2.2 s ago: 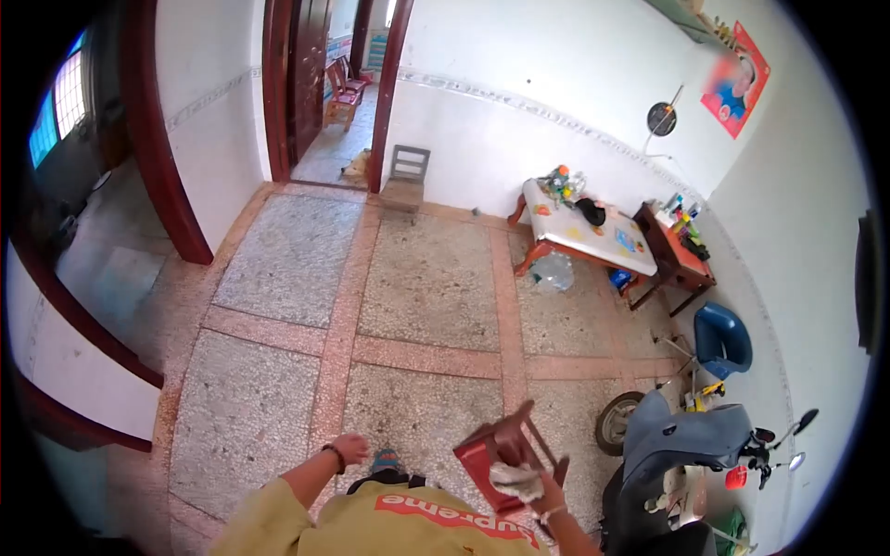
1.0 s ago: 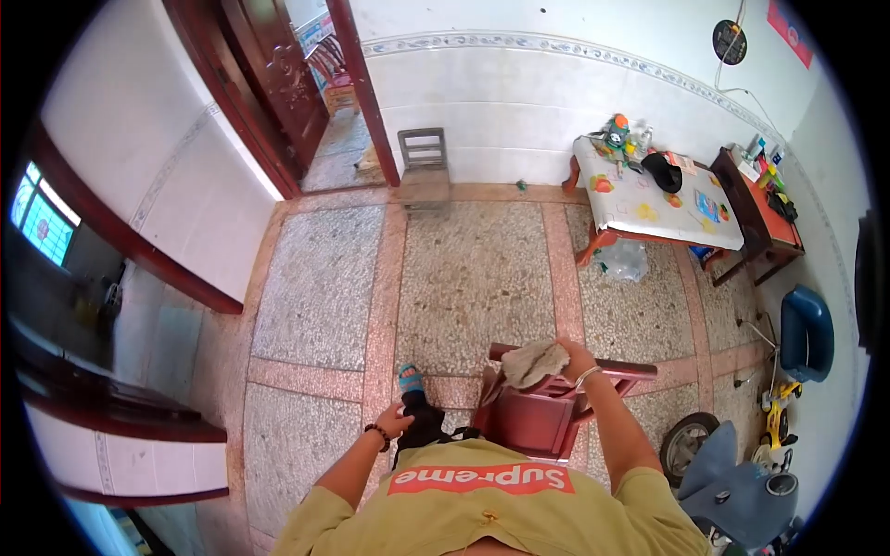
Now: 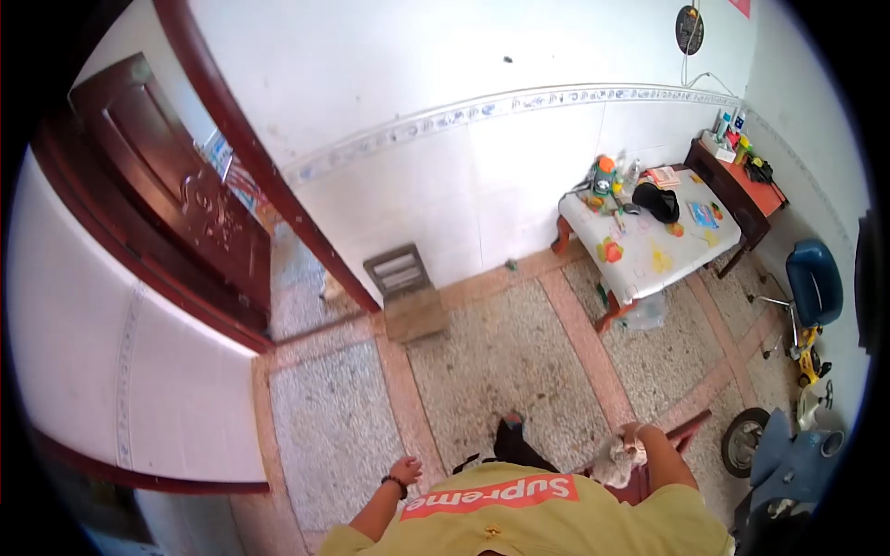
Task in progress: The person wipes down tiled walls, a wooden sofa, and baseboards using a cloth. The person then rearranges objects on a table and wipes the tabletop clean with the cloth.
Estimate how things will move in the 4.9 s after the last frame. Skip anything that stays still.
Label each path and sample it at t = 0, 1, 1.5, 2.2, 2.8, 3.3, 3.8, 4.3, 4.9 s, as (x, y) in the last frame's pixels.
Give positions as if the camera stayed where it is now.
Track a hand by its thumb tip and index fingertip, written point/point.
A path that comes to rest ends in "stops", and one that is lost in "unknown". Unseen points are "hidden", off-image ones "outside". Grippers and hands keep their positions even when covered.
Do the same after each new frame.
beige cleaning cloth: (616, 460) (542, 226) (559, 135) (579, 95) (454, 117) (310, 163) (352, 188) (516, 133) (481, 173)
red wooden chair: (654, 459) (661, 416) stops
left hand: (421, 464)/(416, 460) (395, 295)/(391, 298) (440, 265)/(435, 268) (445, 243)/(441, 248) (413, 248)/(408, 252) (390, 293)/(387, 303) (385, 298)/(385, 304) (395, 229)/(394, 232) (427, 233)/(424, 238)
right hand: (625, 450)/(622, 441) (547, 229)/(551, 239) (562, 137)/(567, 138) (578, 91)/(588, 91) (446, 134)/(446, 120) (319, 178)/(308, 175) (362, 193)/(354, 194) (514, 146)/(508, 136) (481, 170)/(493, 175)

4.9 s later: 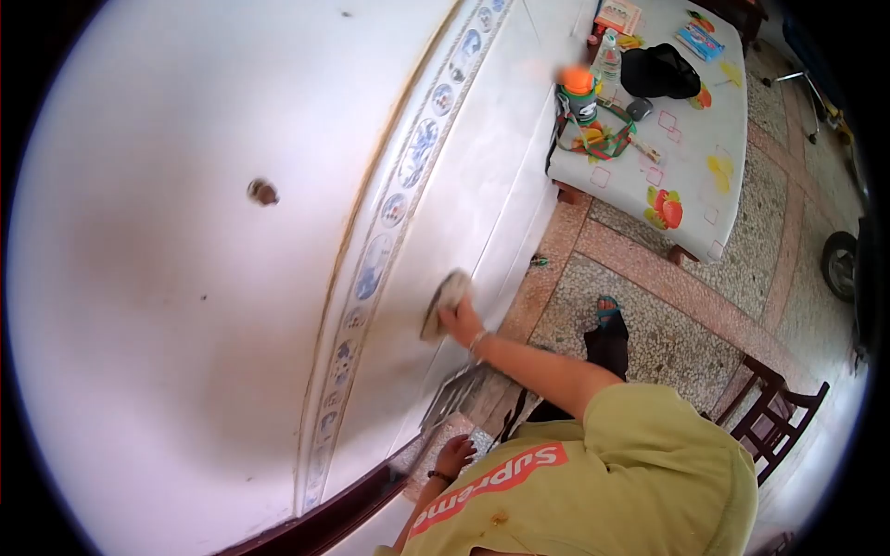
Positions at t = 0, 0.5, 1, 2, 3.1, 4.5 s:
beige cleaning cloth: (445, 302) (531, 112) (511, 189) (551, 203) (523, 287) (548, 288)
left hand: (469, 443)/(467, 436) (497, 420)/(494, 413) (536, 407)/(530, 390) (535, 411)/(539, 385) (529, 408)/(530, 386) (566, 392)/(559, 382)
right hand: (443, 303)/(460, 278) (528, 112)/(535, 103) (499, 216)/(512, 192) (542, 220)/(542, 219) (515, 294)/(513, 298) (550, 280)/(546, 274)

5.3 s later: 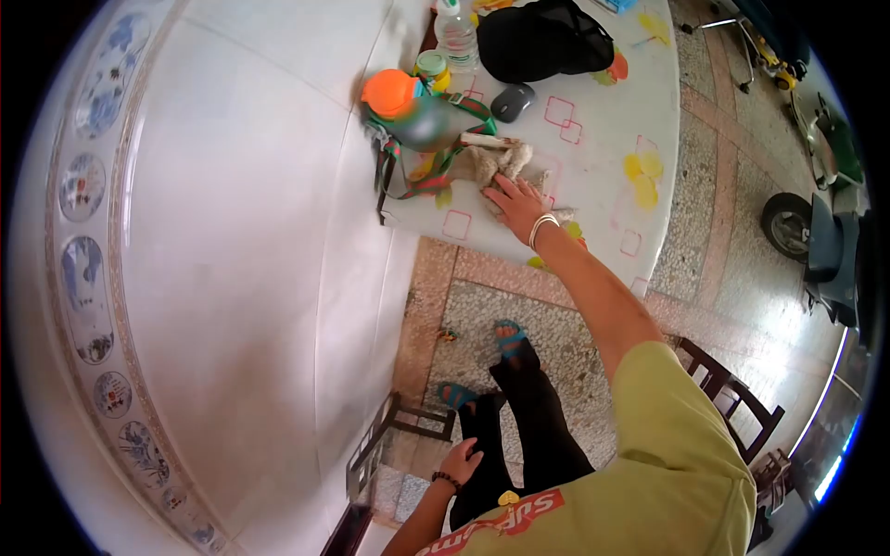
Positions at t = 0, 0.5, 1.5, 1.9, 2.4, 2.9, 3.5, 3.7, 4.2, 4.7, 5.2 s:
beige cleaning cloth: (498, 170) (608, 254) (544, 175) (527, 173) (534, 211) (623, 129) (645, 141) (652, 93) (573, 181) (609, 128) (608, 128)
left hand: (480, 455)/(473, 439) (472, 455)/(464, 439) (522, 412)/(514, 394) (492, 429)/(483, 418) (494, 423)/(485, 410) (512, 407)/(503, 394) (538, 368)/(527, 355) (556, 357)/(545, 344) (565, 307)/(550, 293) (488, 161)/(465, 131) (472, 163)/(465, 151)
right hand: (507, 219)/(494, 193) (608, 300)/(603, 273) (544, 219)/(534, 198) (532, 208)/(525, 198) (551, 247)/(537, 237) (615, 168)/(616, 141) (655, 158)/(645, 139) (649, 100)/(644, 83) (595, 216)/(572, 208) (624, 156)/(610, 127) (624, 158)/(609, 129)

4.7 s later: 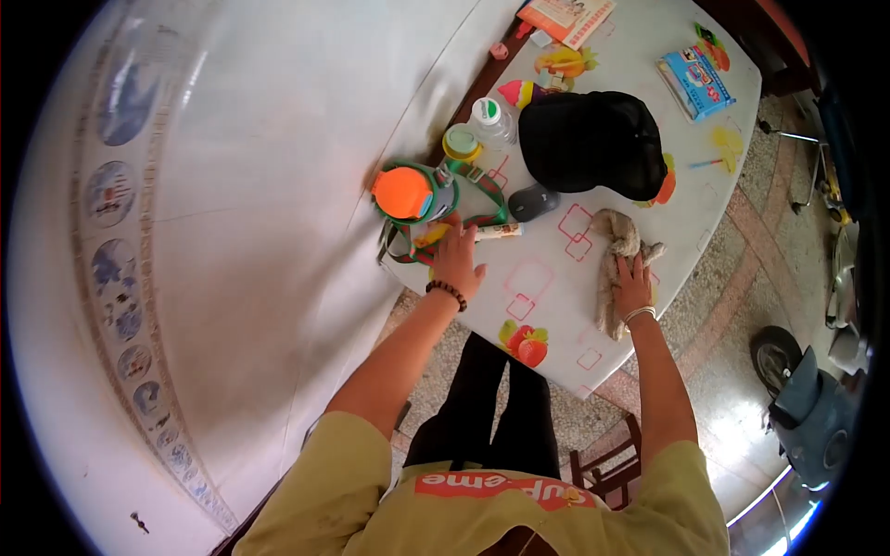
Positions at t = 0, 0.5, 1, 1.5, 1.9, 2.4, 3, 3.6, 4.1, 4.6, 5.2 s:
beige cleaning cloth: (619, 257) (618, 255) (618, 255) (561, 265) (486, 187) (450, 208) (417, 271) (476, 312) (527, 209) (593, 251) (642, 234)
green flask with orange lid and strap: (412, 195) (412, 195) (424, 188) (419, 211) (410, 222) (390, 268) (371, 329) (418, 236) (434, 200) (430, 203) (421, 219)
long narrow white box: (496, 231) (495, 249) (427, 191) (439, 229) (423, 255) (395, 301) (373, 365) (430, 269) (461, 206) (456, 210) hidden
dark computer mouse: (533, 202) (533, 202) (533, 202) (533, 202) (533, 202) (533, 202) (533, 202) (533, 202) (533, 202) (533, 202) (529, 173)
left hand: (482, 266)/(471, 231) (467, 263)/(465, 250) (410, 207)/(403, 183) (409, 246)/(413, 216) (397, 270)/(395, 234) (371, 316)/(367, 282) (356, 380)/(353, 346) (397, 283)/(403, 250) (426, 227)/(429, 196) (436, 241)/(422, 179) (572, 213)/(559, 180)
right hand: (618, 290)/(620, 257) (617, 292)/(618, 257) (617, 295)/(619, 257) (553, 310)/(541, 292) (483, 240)/(476, 209) (465, 244)/(454, 223) (424, 295)/(416, 292) (496, 338)/(483, 330) (515, 235)/(504, 222) (612, 271)/(602, 257) (654, 244)/(643, 225)

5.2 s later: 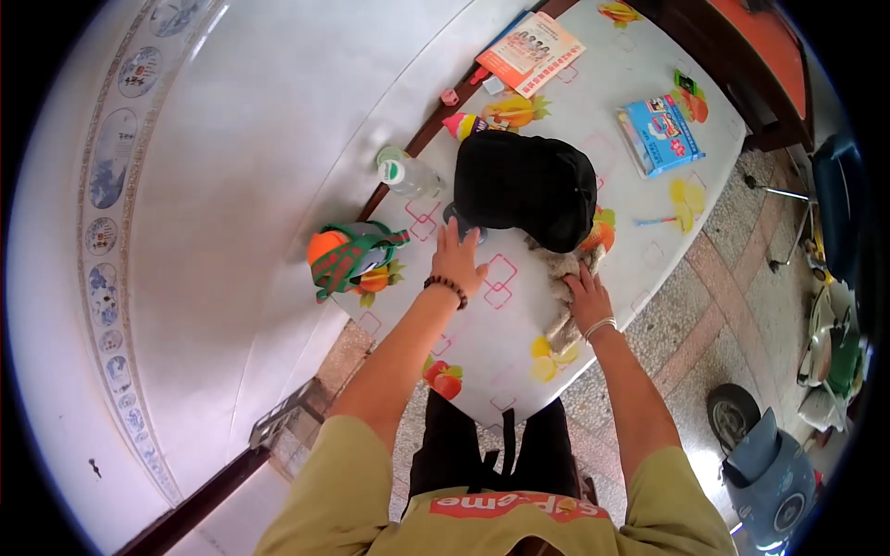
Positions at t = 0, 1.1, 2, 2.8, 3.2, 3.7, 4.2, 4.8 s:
beige cleaning cloth: (566, 289) (474, 226) (484, 244) (396, 173) (430, 164) (414, 181) (534, 323) (626, 243)
dark computer mouse: (460, 220) hidden hidden hidden hidden hidden (410, 287) (410, 287)
clear plastic water bottle: (407, 175) (407, 175) (395, 254) stops
left hand: (482, 265)/(473, 233) (434, 239)/(401, 202) (409, 264)/(379, 235) (405, 267)/(375, 237) (407, 268)/(376, 238) (407, 268)/(377, 239) (410, 265)/(381, 236) (422, 348)/(387, 322)
right hand: (577, 300)/(568, 280) (478, 254)/(471, 221) (484, 263)/(475, 231) (414, 205)/(387, 190) (435, 168)/(422, 148) (435, 201)/(415, 191) (544, 352)/(530, 335) (633, 265)/(624, 239)

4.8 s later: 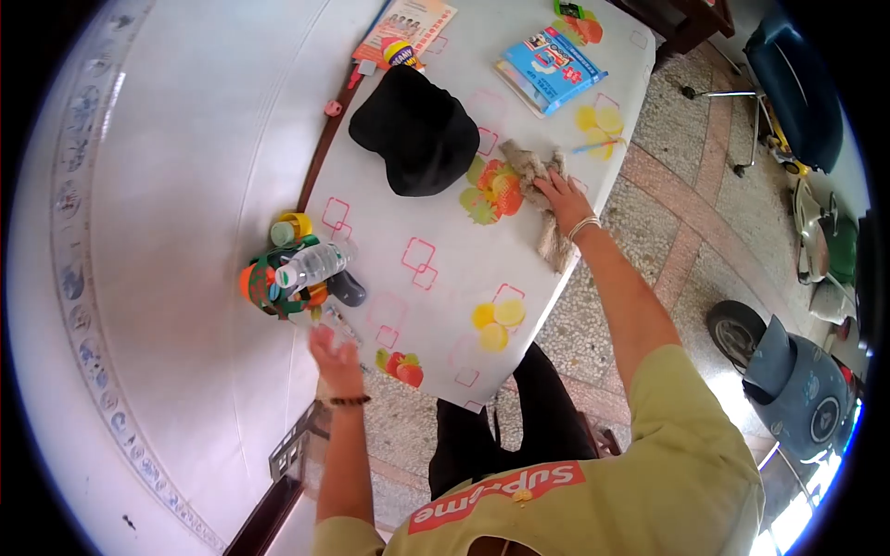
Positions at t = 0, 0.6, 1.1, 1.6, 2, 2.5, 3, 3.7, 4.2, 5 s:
beige cleaning cloth: (540, 188) (518, 322) (519, 449) (547, 522) (706, 439) (761, 422) (653, 434) outside outside (250, 524)
left hand: (352, 344)/(315, 328) (439, 447)/(418, 428) (426, 484)/(416, 467) (489, 495)/(477, 476) (664, 502)/(664, 493) (716, 472)/(725, 460) (579, 515)/(580, 492) outside outside outside
right hand: (555, 207)/(534, 184) (533, 351)/(516, 333) (559, 446)/(530, 436) (567, 516)/(526, 505) (728, 418)/(697, 415) (771, 395)/(745, 396) (680, 373)/(664, 364) outside outside (232, 529)/(229, 514)

